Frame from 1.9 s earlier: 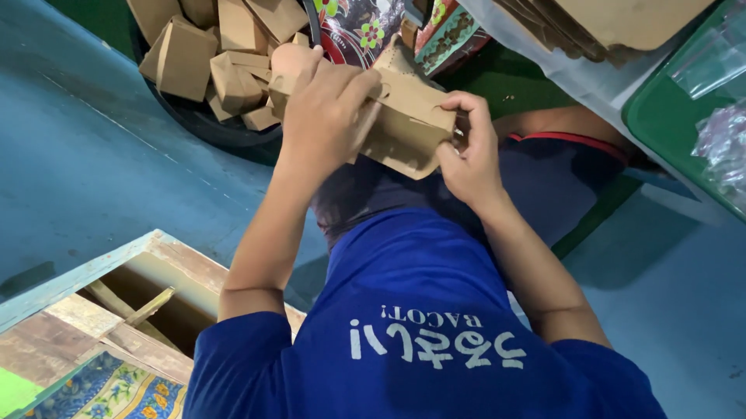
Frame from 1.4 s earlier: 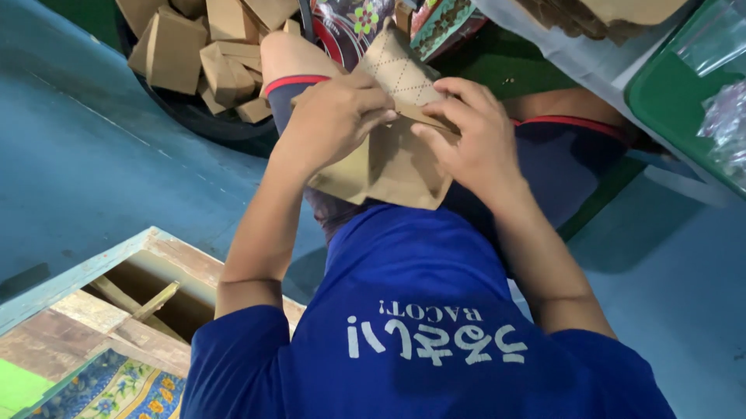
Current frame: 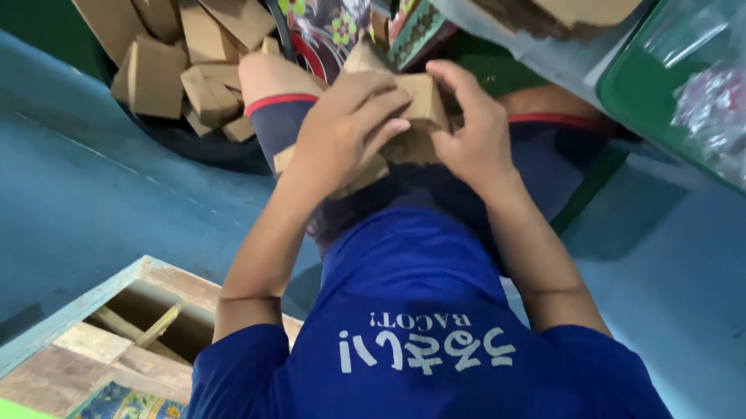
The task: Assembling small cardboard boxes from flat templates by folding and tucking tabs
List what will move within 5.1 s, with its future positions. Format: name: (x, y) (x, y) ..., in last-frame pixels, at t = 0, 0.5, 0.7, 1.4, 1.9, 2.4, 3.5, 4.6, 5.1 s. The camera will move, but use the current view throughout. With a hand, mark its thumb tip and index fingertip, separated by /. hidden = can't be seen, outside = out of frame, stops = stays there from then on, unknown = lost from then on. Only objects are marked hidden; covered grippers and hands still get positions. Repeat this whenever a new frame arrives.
brown cardboard box: (385, 128) (384, 158) (380, 151) (382, 147) (383, 124) (396, 142) (400, 152) (387, 153) (392, 135)
left hand: (405, 121)/(402, 93) (402, 119)/(400, 109) (395, 110)/(394, 99) (381, 81)/(380, 83) (319, 40)/(301, 23) (391, 93)/(410, 81) (393, 111)/(418, 104) (381, 93)/(383, 89) (373, 102)/(387, 52)
right hand: (423, 114)/(431, 68) (425, 113)/(420, 75) (407, 114)/(409, 75) (423, 105)/(405, 110) (453, 108)/(450, 64) (446, 108)/(448, 62) (426, 134)/(421, 96) (426, 120)/(428, 90) (418, 108)/(421, 92)

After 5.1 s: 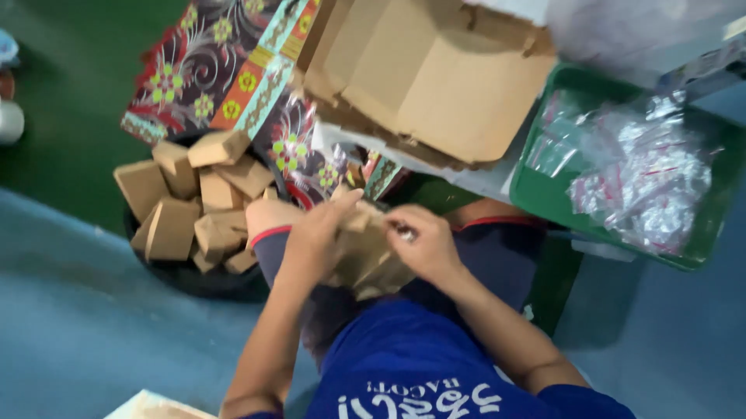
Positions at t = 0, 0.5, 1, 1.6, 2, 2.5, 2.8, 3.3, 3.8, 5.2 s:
brown cardboard box: (367, 250) (365, 230) (376, 237) (367, 242) (375, 259) (377, 261) (384, 260) (380, 222) (389, 233) (383, 247)
left hand: (350, 228)/(356, 195) (337, 224)/(343, 215) (351, 218)/(356, 219) (310, 214)/(317, 210) (386, 248)/(387, 217) (403, 230)/(406, 227) (409, 230)/(419, 227) (344, 197)/(353, 188) (371, 231)/(382, 222) (375, 229)/(393, 217)
right hand: (384, 229)/(384, 217) (387, 219)/(390, 222) (402, 213)/(392, 223) (437, 208)/(427, 200) (418, 231)/(413, 215) (411, 236)/(417, 231) (418, 235)/(417, 238) (428, 223)/(422, 207) (409, 227)/(405, 214) (396, 241)/(394, 223)

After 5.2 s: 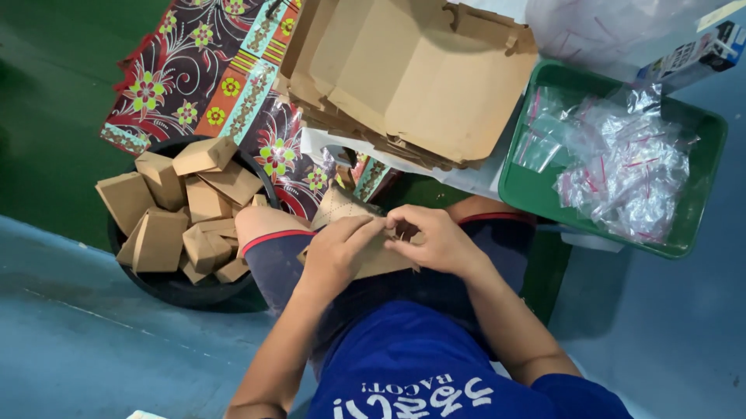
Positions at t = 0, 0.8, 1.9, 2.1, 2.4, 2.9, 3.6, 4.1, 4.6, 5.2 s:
brown cardboard box: (375, 250) (385, 247) (384, 242) (387, 240) (371, 234) (349, 232) (385, 251) (377, 227) (434, 121) (429, 87)
left hand: (366, 233)/(384, 219) (376, 221)/(388, 209) (383, 216)/(390, 211) (383, 219)/(387, 215) (361, 204)/(357, 201) (298, 182)/(294, 188) (375, 226)/(353, 227) (341, 200)/(316, 194) (412, 144)/(400, 87) (270, 248)/(258, 236)
right hand: (387, 243)/(384, 226) (398, 224)/(392, 207) (404, 211)/(399, 211) (409, 204)/(405, 209) (387, 245)/(389, 207) (416, 225)/(396, 208) (436, 237)/(420, 223) (427, 220)/(432, 201) (489, 113)/(508, 84) (388, 268)/(390, 273)

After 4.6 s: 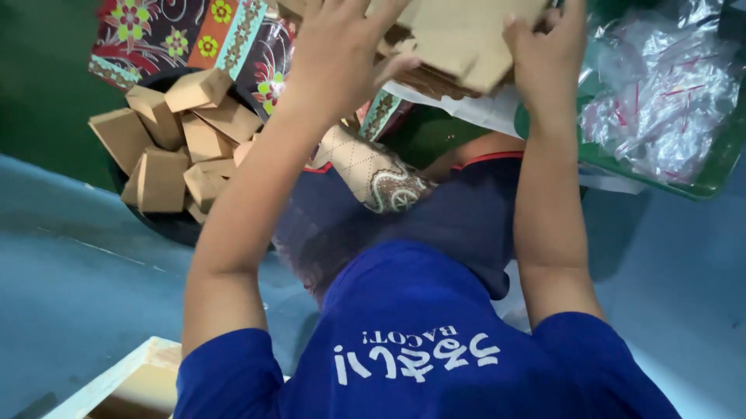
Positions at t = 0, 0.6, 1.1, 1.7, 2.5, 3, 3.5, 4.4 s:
brown cardboard box: (449, 35) outside stops
brown cardboard box: (198, 90) hidden hidden (199, 103) (172, 118) (319, 137) (392, 154) (389, 90)
left hand: (423, 60)/outside (271, 183)/(259, 171) (249, 190)/(230, 191) (201, 95)/(192, 114) (217, 151)/(210, 152) (319, 205)/(285, 173) (393, 217)/(352, 168) (387, 175)/(343, 113)
right hand: (514, 21)/outside (393, 206)/(396, 210) (358, 182)/(375, 202) (359, 178)/(376, 195) (357, 179)/(371, 192) (345, 191)/(355, 137) (395, 204)/(402, 150) (413, 144)/(459, 51)

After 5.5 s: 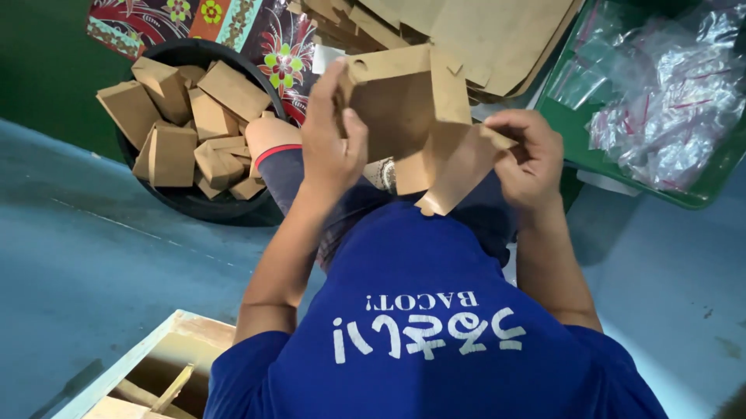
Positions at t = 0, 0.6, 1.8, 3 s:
brown cardboard box: (420, 122) (403, 137) (384, 140) (405, 146)
left hand: (345, 112)/(338, 64) (368, 97)/(372, 73) (400, 129)/(386, 110) (340, 127)/(352, 110)
right hand: (499, 138)/(489, 124) (407, 141)/(423, 97) (398, 146)/(398, 108) (500, 123)/(480, 120)

